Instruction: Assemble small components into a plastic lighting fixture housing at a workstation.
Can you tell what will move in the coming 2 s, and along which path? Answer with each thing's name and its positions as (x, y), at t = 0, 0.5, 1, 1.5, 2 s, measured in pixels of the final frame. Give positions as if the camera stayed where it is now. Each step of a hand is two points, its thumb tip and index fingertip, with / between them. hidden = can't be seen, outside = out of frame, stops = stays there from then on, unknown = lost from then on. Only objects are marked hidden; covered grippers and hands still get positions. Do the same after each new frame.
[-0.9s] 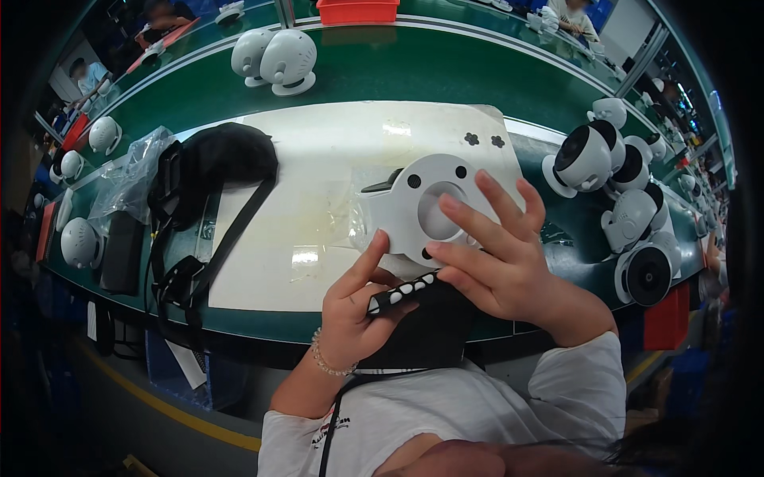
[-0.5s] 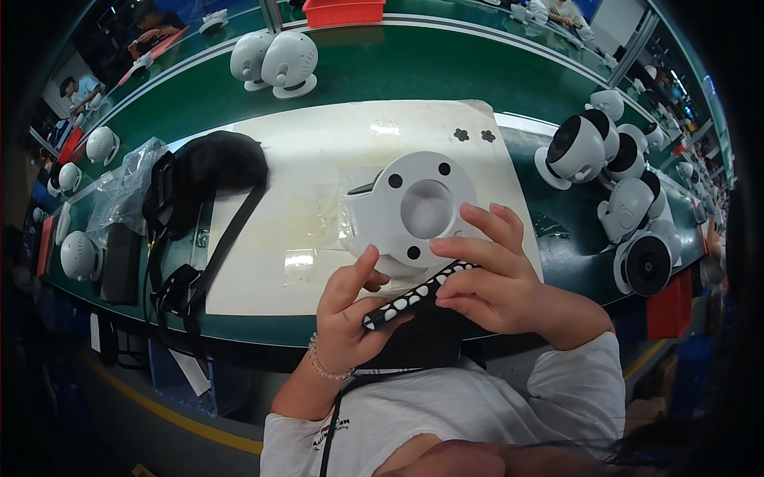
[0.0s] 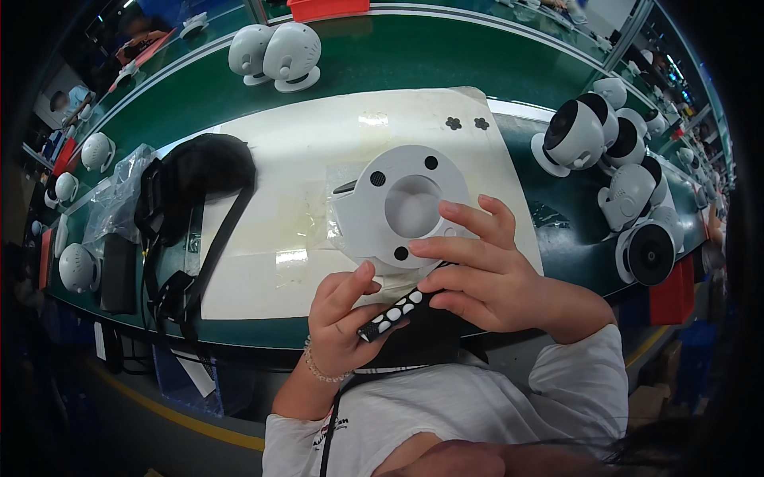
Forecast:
white plastic fixture housing with round base: (400, 206) (400, 206) (400, 206) (440, 111) (505, 55)
black sheet of adhesive foot pads: (418, 327) (422, 317) (422, 318) (396, 311) (399, 301)
left hand: (402, 317)/(389, 301) (397, 310)/(386, 294) (396, 303)/(387, 288) (367, 308)/(350, 299) (360, 313)/(348, 294)
right hand: (439, 301)/(437, 289) (457, 269)/(462, 265) (470, 257)/(467, 234) (485, 118)/(473, 99) (435, 78)/(430, 73)

